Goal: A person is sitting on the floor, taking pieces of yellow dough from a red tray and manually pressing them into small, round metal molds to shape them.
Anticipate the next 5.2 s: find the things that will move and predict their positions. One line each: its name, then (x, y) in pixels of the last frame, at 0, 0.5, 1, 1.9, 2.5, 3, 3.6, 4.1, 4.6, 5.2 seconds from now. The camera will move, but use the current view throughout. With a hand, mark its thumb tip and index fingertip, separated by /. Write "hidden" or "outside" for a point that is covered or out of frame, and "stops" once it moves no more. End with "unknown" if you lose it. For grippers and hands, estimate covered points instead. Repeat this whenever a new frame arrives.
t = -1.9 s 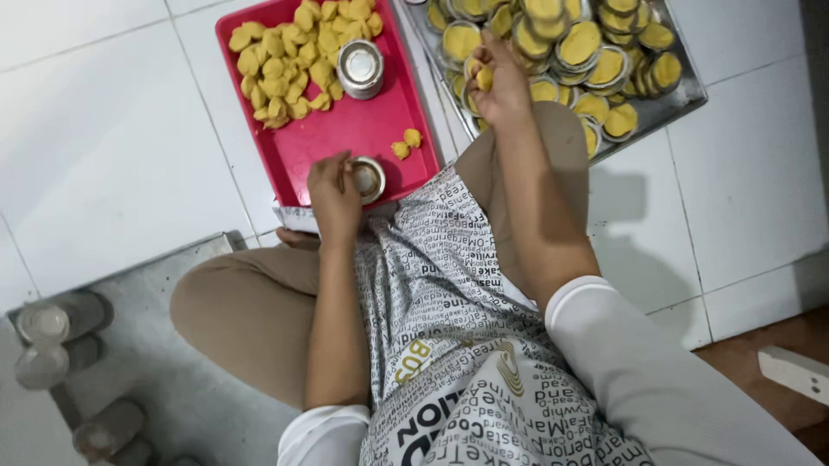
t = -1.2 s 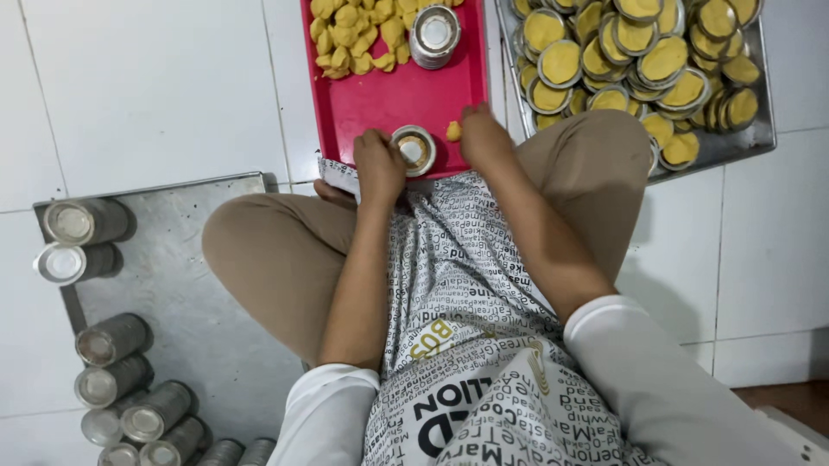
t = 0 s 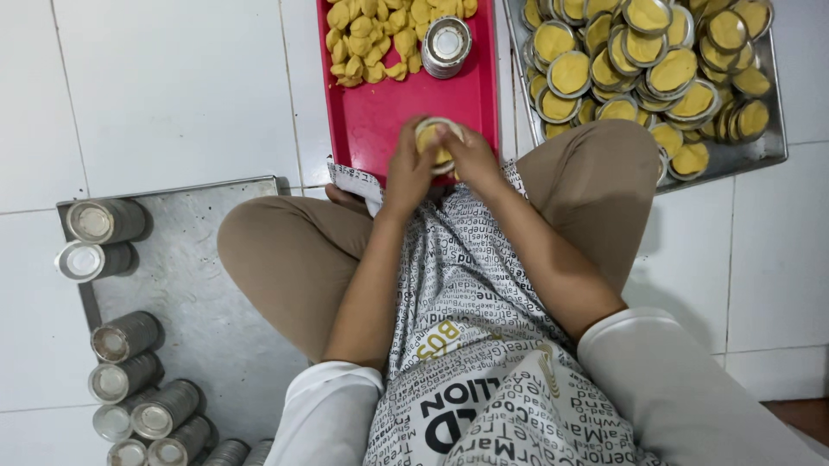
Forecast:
round metal mold: (438, 142) (489, 100) (561, 99) stops
round metal mold: hidden (428, 155) (423, 159) (413, 134) (432, 124) (434, 137) (417, 131) (413, 130) (422, 131) (434, 144)
yellow dough piece: (437, 142) (481, 102) (570, 73) hidden hidden hidden hidden hidden hidden hidden
yellow dough piece: (473, 160) (507, 136) (525, 109) (472, 104) (428, 124) (435, 138) (420, 131) (415, 128) (421, 132) (436, 148)
yellow dough piece: (466, 129) (466, 129) (466, 129) (466, 129) (466, 129) (466, 129) (458, 116) (447, 111) (435, 126) hidden
left hand: (446, 138)/(434, 113) (434, 137)/(437, 114) (406, 144)/(411, 129) (399, 133)/(395, 143) (423, 123)/(424, 116) (425, 127)/(427, 118) (393, 126)/(400, 117) (402, 129)/(401, 119) (422, 126)/(411, 117) (423, 127)/(430, 118)
right hand: (439, 127)/(434, 133) (503, 89)/(494, 104) (524, 82)/(533, 69) (467, 116)/(472, 94) (425, 127)/(432, 119) (424, 127)/(428, 136) (452, 126)/(458, 104) (443, 119)/(444, 99) (435, 131)/(438, 122) (431, 123)/(426, 127)

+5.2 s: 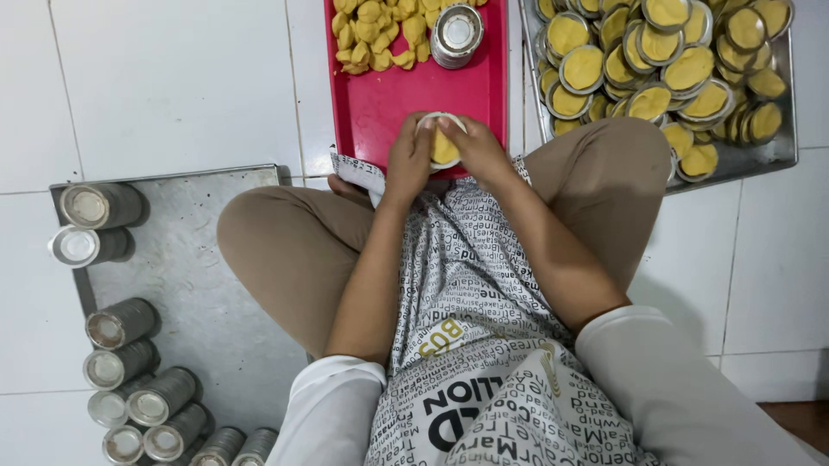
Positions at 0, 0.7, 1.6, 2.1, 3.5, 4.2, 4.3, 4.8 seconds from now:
round metal mold: (442, 140) (444, 138) (577, 70) stops
stack of metal molds: (457, 35) (457, 35) (457, 35) (457, 35) (431, 155) stops
yellow dough piece: (443, 144) (446, 143) (577, 69) (574, 71) hidden hidden hidden hidden
yellow dough piece: hidden hidden (589, 77) hidden (467, 128) stops
clump of yellow dough pieces: hidden hidden hidden outside outside outside (443, 8) (437, 85)
left hand: (431, 122)/(438, 113) (433, 116)/(442, 106) (424, 121)/(427, 113) (389, 120)/(388, 104) (395, 90)/(418, 102) (391, 92)/(421, 104) (394, 91)/(423, 103) (408, 94)/(421, 106)
right hand: (440, 118)/(434, 123) (435, 114)/(434, 129) (623, 42)/(601, 46) (455, 121)/(453, 114) (432, 25)/(446, 12) (437, 15)/(450, 4) (438, 26)/(451, 22) (419, 37)/outside

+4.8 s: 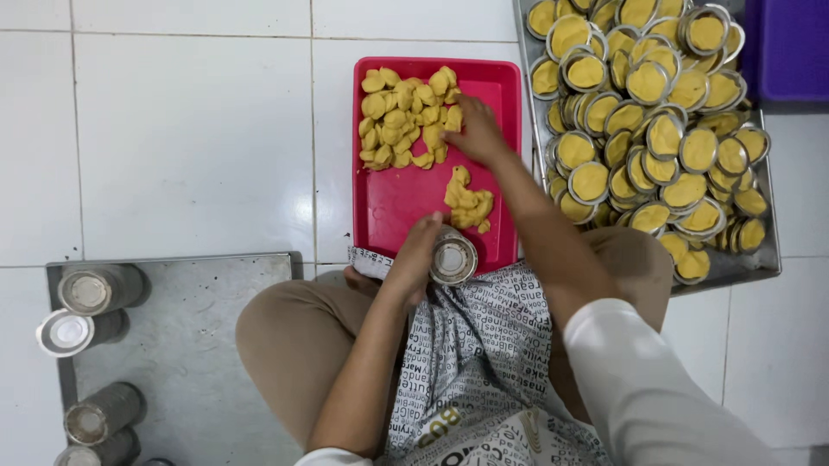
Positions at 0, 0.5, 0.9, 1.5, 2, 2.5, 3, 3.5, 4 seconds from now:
round metal mold: hidden (468, 276) (463, 291) (456, 311) (495, 355) (459, 277) (455, 267) (469, 289) (492, 228)
clump of yellow dough pieces: (466, 201) (468, 207) (482, 236) (477, 200) stops
yellow dough piece: hidden hidden (483, 232) (518, 307) (499, 349) (460, 278) (453, 265) (469, 291) (492, 228)
left hand: (439, 211)/(447, 214) (456, 233)/(467, 223) (443, 250)/(451, 238) (428, 250)/(417, 257) (473, 283)/(457, 263) (440, 239)/(439, 228) (462, 242)/(448, 230) (454, 246)/(462, 233) (451, 243)/(458, 228)
right hand: (444, 142)/(456, 99) (462, 173)/(463, 167) (477, 212)/(488, 207) (504, 249)/(512, 235) (485, 275)/(482, 274) (486, 226)/(483, 221) (458, 238)/(458, 245) (458, 253)/(452, 244) (500, 200)/(498, 209)

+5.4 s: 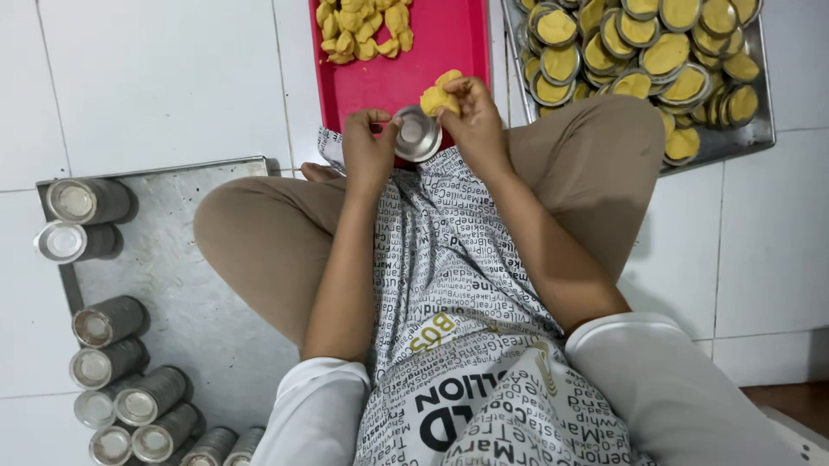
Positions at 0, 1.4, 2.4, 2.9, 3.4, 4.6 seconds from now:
round metal mold: (414, 133) (410, 116) (408, 107) (415, 127) (428, 119) (554, 32)
yellow dough piece: (439, 101) (425, 113) (417, 110) (415, 127) (426, 117) (554, 32)
left hand: (398, 118)/(388, 120) (396, 108)/(388, 104) (412, 111)/(401, 104) (413, 111)/(412, 113) (429, 109)/(423, 86) (402, 116)/(401, 101)
right hand: (438, 111)/(446, 90) (423, 119)/(430, 103) (428, 115)/(435, 99) (425, 117)/(428, 123) (431, 113)/(427, 105) (533, 55)/(554, 49)

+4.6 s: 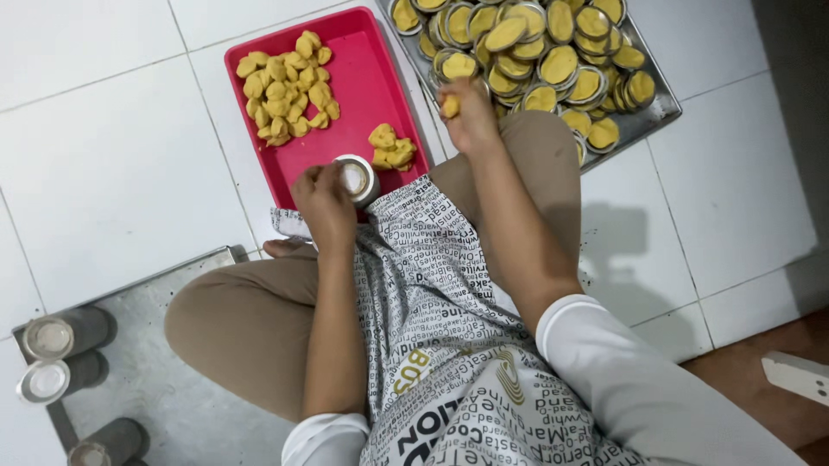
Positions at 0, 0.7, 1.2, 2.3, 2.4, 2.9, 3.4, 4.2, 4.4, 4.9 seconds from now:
round metal mold: (354, 177) (349, 173) (352, 169) (352, 179) (346, 179) (403, 145) (378, 169) (373, 173) (417, 109) (458, 59)
yellow dough piece: (449, 105) (351, 163) (355, 167) (354, 180) (345, 178) (406, 145) (378, 169) (373, 175) (417, 109) (458, 59)
left hand: (341, 173)/(336, 161) (334, 172)/(321, 168) (337, 172)/(331, 172) (336, 174)/(336, 156) (360, 184)/(333, 162) (377, 185)/(365, 149) (386, 178)/(375, 160) (345, 159)/(357, 149) (345, 162)/(348, 156) (330, 177)/(327, 173)
right hand: (441, 91)/(458, 81) (348, 175)/(351, 150) (354, 175)/(349, 153) (344, 164)/(342, 161) (353, 156)/(342, 165) (440, 159)/(397, 124) (401, 151)/(376, 150) (373, 154)/(367, 161) (431, 91)/(428, 105) (403, 103)/(407, 97)

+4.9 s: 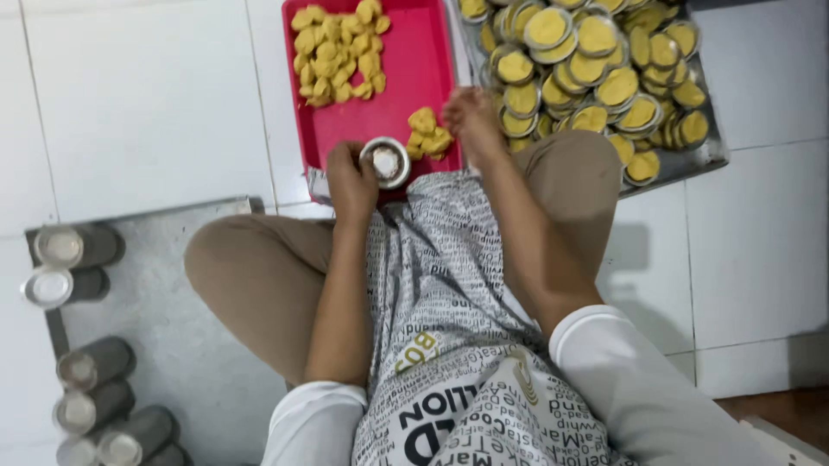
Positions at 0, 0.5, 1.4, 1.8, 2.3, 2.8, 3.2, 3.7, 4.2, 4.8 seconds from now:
round metal mold: (385, 162) (386, 161) (385, 161) (383, 155) (390, 152) (390, 154) (398, 156) (517, 60) stops
yellow dough piece: hidden (440, 145) (435, 138) (433, 135) (403, 162) (389, 154) (394, 156) (517, 60) stops
yellow dough piece: hidden hidden hidden hidden hidden hidden hidden (520, 112) (456, 120) (395, 155)
left hand: (364, 155)/(362, 151) (367, 159)/(356, 158) (369, 157)/(358, 161) (371, 153)/(366, 160) (389, 156)/(379, 150) (396, 152)/(374, 134) (410, 165)/(376, 126) (374, 150)/(377, 137) (362, 147)/(352, 152) (384, 143)/(383, 140)
right hand: (450, 98)/(456, 92) (414, 232)/(421, 233) (429, 153)/(435, 130) (438, 120)/(440, 112) (394, 170)/(382, 143) (393, 146)/(391, 154) (404, 135)/(398, 151) (532, 65)/(518, 77) (449, 122)/(461, 105) (388, 156)/(389, 148)

